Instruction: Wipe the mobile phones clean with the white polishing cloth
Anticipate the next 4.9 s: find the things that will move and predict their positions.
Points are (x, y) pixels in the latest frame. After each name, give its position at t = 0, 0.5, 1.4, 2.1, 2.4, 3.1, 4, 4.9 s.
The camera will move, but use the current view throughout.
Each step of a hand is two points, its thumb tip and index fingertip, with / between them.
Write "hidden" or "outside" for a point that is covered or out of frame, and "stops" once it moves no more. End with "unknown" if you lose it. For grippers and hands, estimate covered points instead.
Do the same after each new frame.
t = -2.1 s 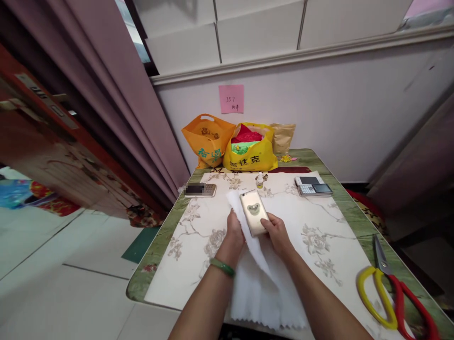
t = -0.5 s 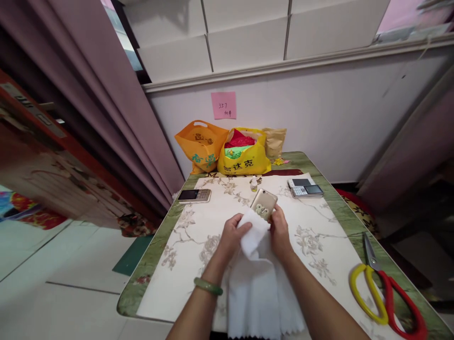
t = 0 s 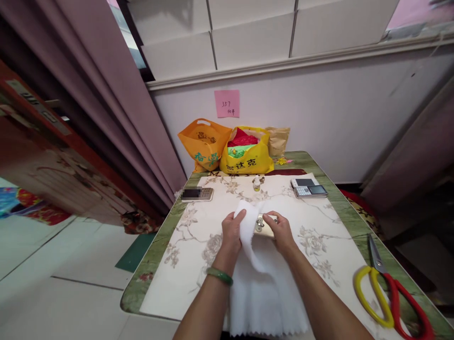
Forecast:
gold smartphone with ring holder: (261, 225) (263, 219) (266, 209) (266, 210) (263, 208) (258, 220) (259, 226) (255, 223)
white polishing cloth: (262, 276) (264, 276) hidden (238, 271) (238, 271) (244, 258) (253, 264) (258, 269)

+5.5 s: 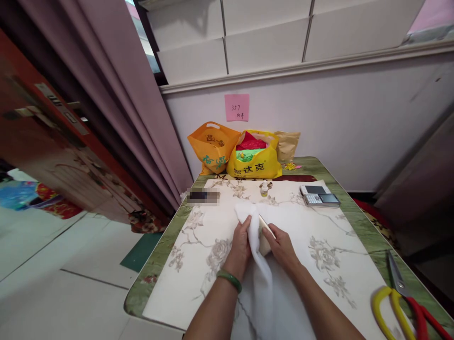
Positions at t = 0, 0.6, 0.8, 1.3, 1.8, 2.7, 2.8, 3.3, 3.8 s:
gold smartphone with ring holder: (264, 235) (269, 211) (277, 222) (274, 217) (265, 227) (270, 210) (268, 212) (279, 226) (261, 225)
white polishing cloth: (265, 281) (274, 272) (275, 274) (273, 272) (268, 273) (272, 277) (272, 278) (274, 284) (266, 274)
left hand: (251, 218)/(255, 217) (270, 229)/(266, 223) (266, 231)/(265, 227) (254, 218)/(260, 218) (254, 213)/(256, 213) (265, 221)/(262, 218) (265, 221)/(260, 218) (266, 226)/(264, 224) (251, 211)/(251, 212)
right hand: (263, 230)/(268, 240) (282, 220)/(275, 225) (289, 216)/(281, 218) (285, 217)/(285, 213) (268, 225)/(271, 236) (275, 222)/(272, 222) (274, 224)/(270, 226) (289, 214)/(285, 217) (265, 227)/(268, 237)

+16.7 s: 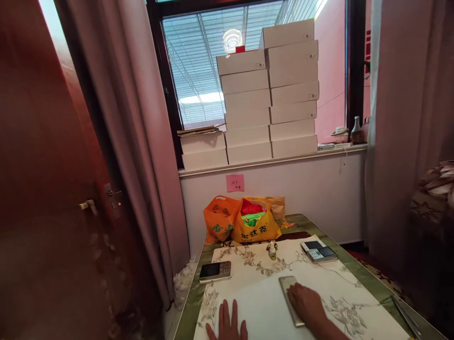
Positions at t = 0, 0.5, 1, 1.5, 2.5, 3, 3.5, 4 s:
gold smartphone with ring holder: (292, 299) (259, 339) (334, 313) outside (306, 291) (270, 301) (273, 330) (316, 304)
left hand: (236, 321)/(237, 301) (232, 328)/(234, 304) (241, 326)/(242, 305) outside/(255, 317) outside/(249, 320) (248, 321)/(239, 301) stops
right hand: (295, 290)/(294, 298) outside (334, 307)/(336, 318) outside (302, 281)/(307, 290) (266, 295)/(270, 303) (275, 317)/(279, 326) (310, 293)/(316, 303)

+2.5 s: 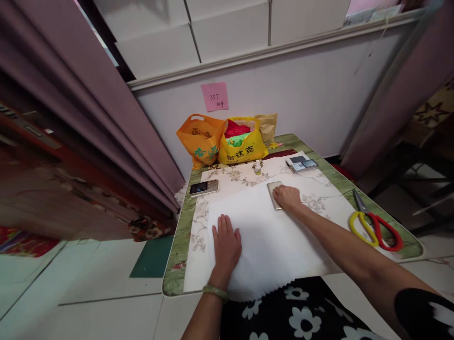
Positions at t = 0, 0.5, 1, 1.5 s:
gold smartphone with ring holder: (277, 195) (246, 205) (247, 221) (284, 202)
left hand: (236, 231)/(228, 218) (228, 218)/(220, 208) stops
right hand: (276, 189)/(279, 194) (243, 201)/(247, 205) (249, 214)/(252, 218) (281, 196)/(284, 202)

